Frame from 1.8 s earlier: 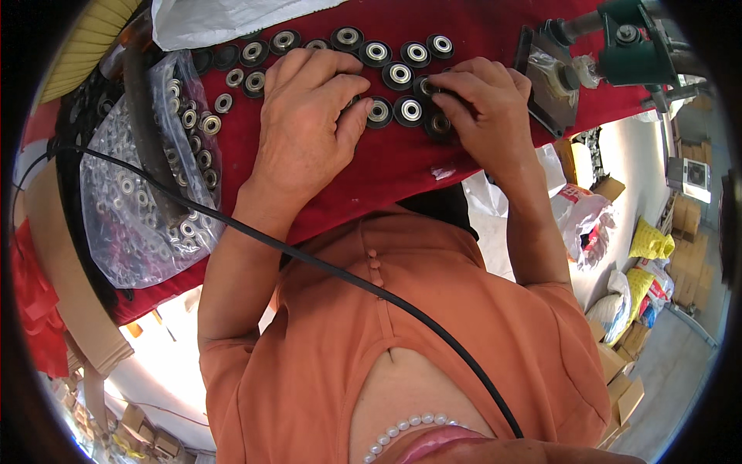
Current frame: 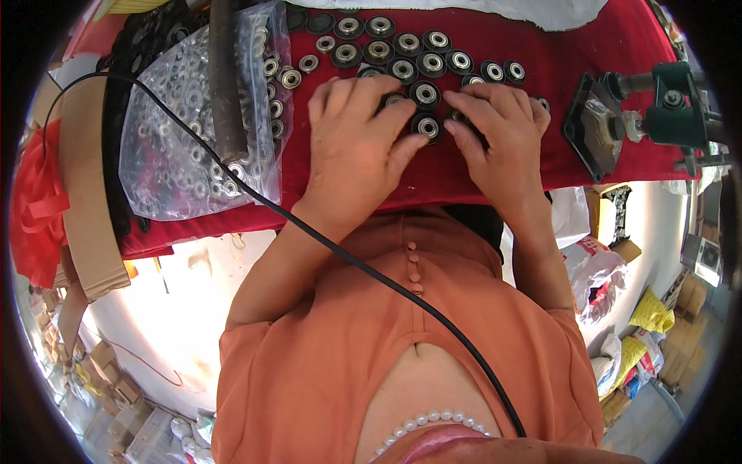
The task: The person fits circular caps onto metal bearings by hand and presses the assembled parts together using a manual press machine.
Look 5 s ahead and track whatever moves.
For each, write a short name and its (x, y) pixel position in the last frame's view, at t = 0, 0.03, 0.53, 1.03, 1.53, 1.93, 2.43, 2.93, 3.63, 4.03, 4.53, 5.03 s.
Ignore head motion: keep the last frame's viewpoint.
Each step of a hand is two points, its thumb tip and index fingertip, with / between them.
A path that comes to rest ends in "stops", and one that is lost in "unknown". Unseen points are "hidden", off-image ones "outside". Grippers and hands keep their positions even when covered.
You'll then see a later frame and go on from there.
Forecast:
black round cap: hidden hidden hidden hidden hidden hidden (294, 20) (311, 19) (361, 101) (409, 136) (362, 139) (385, 129)
left hand: (415, 140)/(410, 112) (412, 140)/(406, 108) (397, 155)/(385, 106) (370, 134)/(318, 80) (382, 154)/(342, 96) (373, 156)/(347, 113) (375, 157)/(357, 118) (384, 155)/(371, 114) (379, 141)/(332, 88) (405, 150)/(410, 106) (367, 154)/(354, 109) (391, 148)/(370, 100)
right hand: (452, 125)/(449, 99) (451, 122)/(448, 95) (421, 107)/(413, 75) (405, 97)/(399, 59) (340, 68)/(329, 51) (316, 77)/(318, 70) (371, 14)/outside (322, 29)/(325, 24) (371, 97)/(374, 91) (439, 119)/(424, 120) (311, 53)/(296, 39) (403, 146)/(393, 119)

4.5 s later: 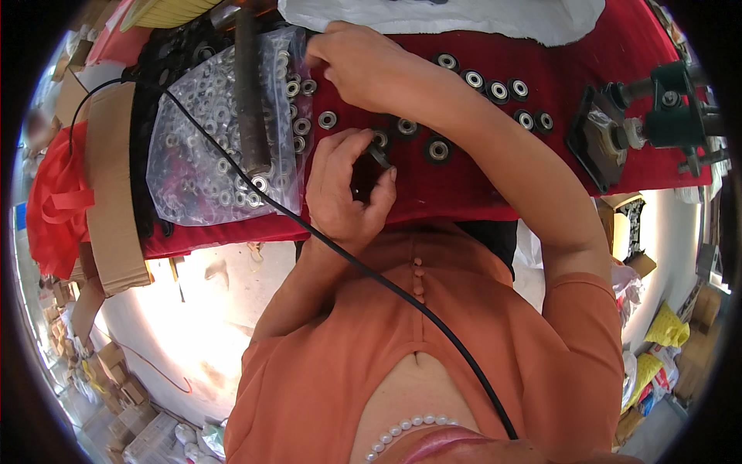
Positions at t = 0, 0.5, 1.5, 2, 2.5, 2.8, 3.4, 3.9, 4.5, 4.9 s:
black round cap: (378, 155) (399, 147) (566, 119) (560, 121) (559, 124) (544, 120) (548, 121) (550, 122) (547, 122) hidden
left hand: (383, 170)/(371, 128) (405, 164)/(385, 119) (419, 165)/(421, 119) (416, 169)/(419, 130) (414, 170)/(418, 133) (415, 172)/(421, 139) (416, 171)/(422, 144) (396, 168)/(397, 138) stops
right hand: (332, 75)/(317, 61) (415, 162)/(406, 138) (557, 126)/(566, 106) (563, 134)/(560, 113) (558, 127)/(557, 115) (548, 129)/(549, 118) (553, 153)/(544, 127) (556, 136)/(549, 113) (551, 135)/(555, 114) (529, 133)/(540, 110)

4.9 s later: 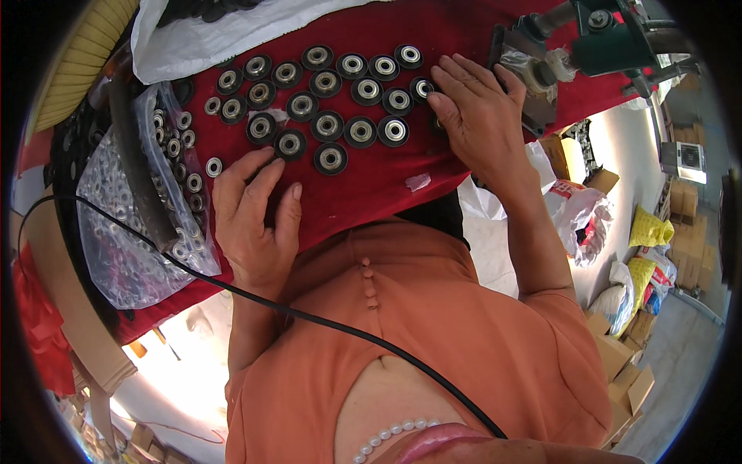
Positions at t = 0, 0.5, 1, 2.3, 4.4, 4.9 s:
black round cap: hidden hidden hidden (453, 77) (506, 56) hidden
metal bearing in black housing: hidden hidden hidden (455, 83) (512, 60) hidden
right hand: (433, 98)/(440, 68) (445, 106)/(451, 70) (431, 113)/(444, 73) (532, 152)/(536, 136) (669, 245)/(651, 218) unknown

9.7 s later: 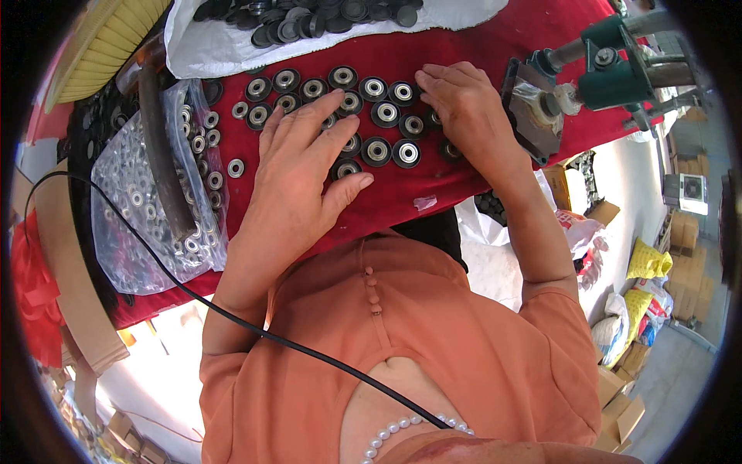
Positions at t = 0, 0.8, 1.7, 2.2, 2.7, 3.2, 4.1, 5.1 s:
black round cap: hidden (443, 34) (439, 117) stops
black round cap: hidden hidden hidden hidden (419, 1) (444, 44) (455, 148) (456, 148)
left hand: (358, 177)/(350, 123) (360, 171)/(354, 123) (367, 182)/(363, 135) (373, 185)/(367, 143) (371, 177)/(369, 141) (375, 180)/(373, 147) (375, 181)/(376, 146) (372, 177)/(369, 151)
right hand: (427, 97)/(422, 76) (464, 30)/(437, 16) (435, 129)/(438, 104) (452, 75)/(459, 50) (417, 17)/(419, 9) (442, 45)/(448, 28) (456, 152)/(464, 122) (390, 20)/(399, 7)

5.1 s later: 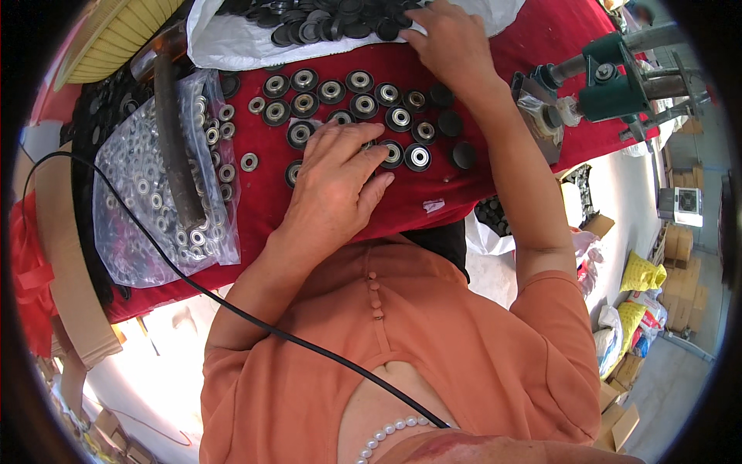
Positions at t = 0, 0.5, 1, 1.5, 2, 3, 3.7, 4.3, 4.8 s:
black round cap: hidden (428, 72) (418, 97) (413, 101) (446, 88) stops
black round cap: hidden hidden hidden hidden hidden hidden hidden (435, 128) (413, 146)
metal bearing in black housing: (415, 100) (415, 100) (415, 100) (431, 95) (445, 92) hidden hidden hidden hidden
left hand: (384, 179)/(382, 153) (385, 176)/(385, 152) (384, 177)/(384, 153) (386, 177)/(386, 153) (381, 173)/(383, 150) (388, 177)/(390, 153) (394, 184)/(399, 157) (400, 200)/(406, 167) (415, 187)/(410, 169)
right hand: (405, 29)/(414, 17) (433, 62)/(426, 53) (415, 82)/(412, 81) (426, 107)/(411, 90) (450, 95)/(449, 79) (427, 97)/(452, 89) (411, 28)/(422, 21) (436, 139)/(436, 112) (416, 165)/(415, 128)

